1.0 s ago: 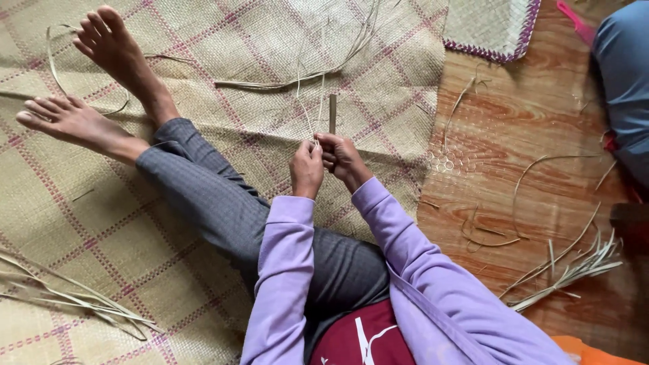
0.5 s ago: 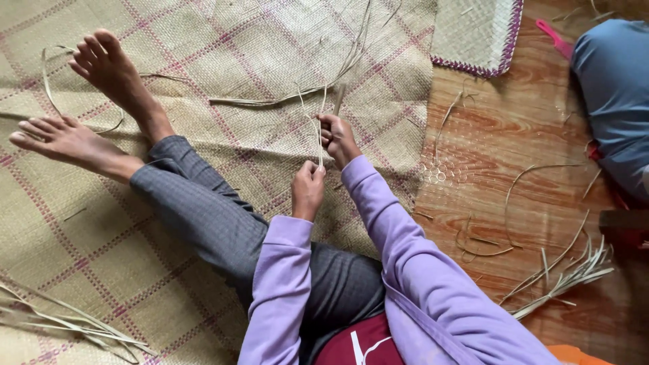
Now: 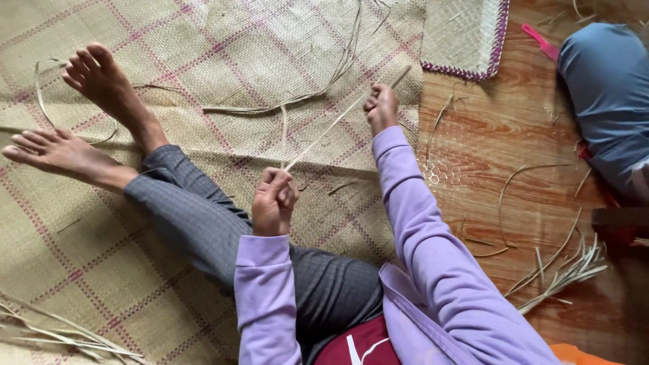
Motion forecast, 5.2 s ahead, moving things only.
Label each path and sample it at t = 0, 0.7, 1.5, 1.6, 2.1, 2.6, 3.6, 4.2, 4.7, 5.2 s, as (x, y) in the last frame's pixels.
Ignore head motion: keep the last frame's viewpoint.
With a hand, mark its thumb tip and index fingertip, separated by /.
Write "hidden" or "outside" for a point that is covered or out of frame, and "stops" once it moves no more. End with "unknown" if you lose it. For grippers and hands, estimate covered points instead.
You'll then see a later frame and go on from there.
flat brown scraping stick: (396, 81) (319, 143) (330, 150) (332, 149) (326, 135) (328, 121) (359, 80) (334, 216) (336, 258) (349, 276)
thin pale reed strip: (324, 134) (290, 135) (313, 128) (316, 124) (311, 123) (312, 122) (318, 154) (288, 192) (294, 220) (305, 234)
left hand: (287, 173)/(288, 177) (303, 173)/(307, 177) (313, 176)/(316, 177) (313, 175)/(315, 177) (314, 177)/(314, 180) (317, 181)/(317, 185) (323, 185)/(329, 182) (325, 257)/(321, 254) (330, 263)/(332, 260) (298, 215)/(298, 218)
right hand: (374, 86)/(376, 86) (305, 165)/(307, 160) (313, 165)/(320, 172) (312, 165)/(319, 171) (310, 149)/(308, 152) (313, 136)/(308, 135) (349, 100)/(349, 101) (320, 247)/(323, 245) (331, 270)/(332, 278) (343, 284)/(354, 296)

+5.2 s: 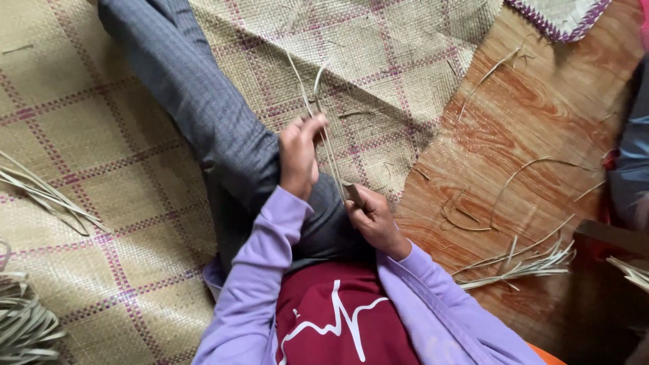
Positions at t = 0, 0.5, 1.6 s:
flat brown scraping stick: (354, 195) (372, 166) (365, 183)
thin pale reed strip: (322, 137) (336, 113) (331, 116)
left hand: (321, 114)/(320, 117) (350, 181)/(349, 179) (347, 160)/(349, 157)
right hand: (345, 201)/(353, 215) (356, 182)/(357, 193) (356, 197)/(357, 207)

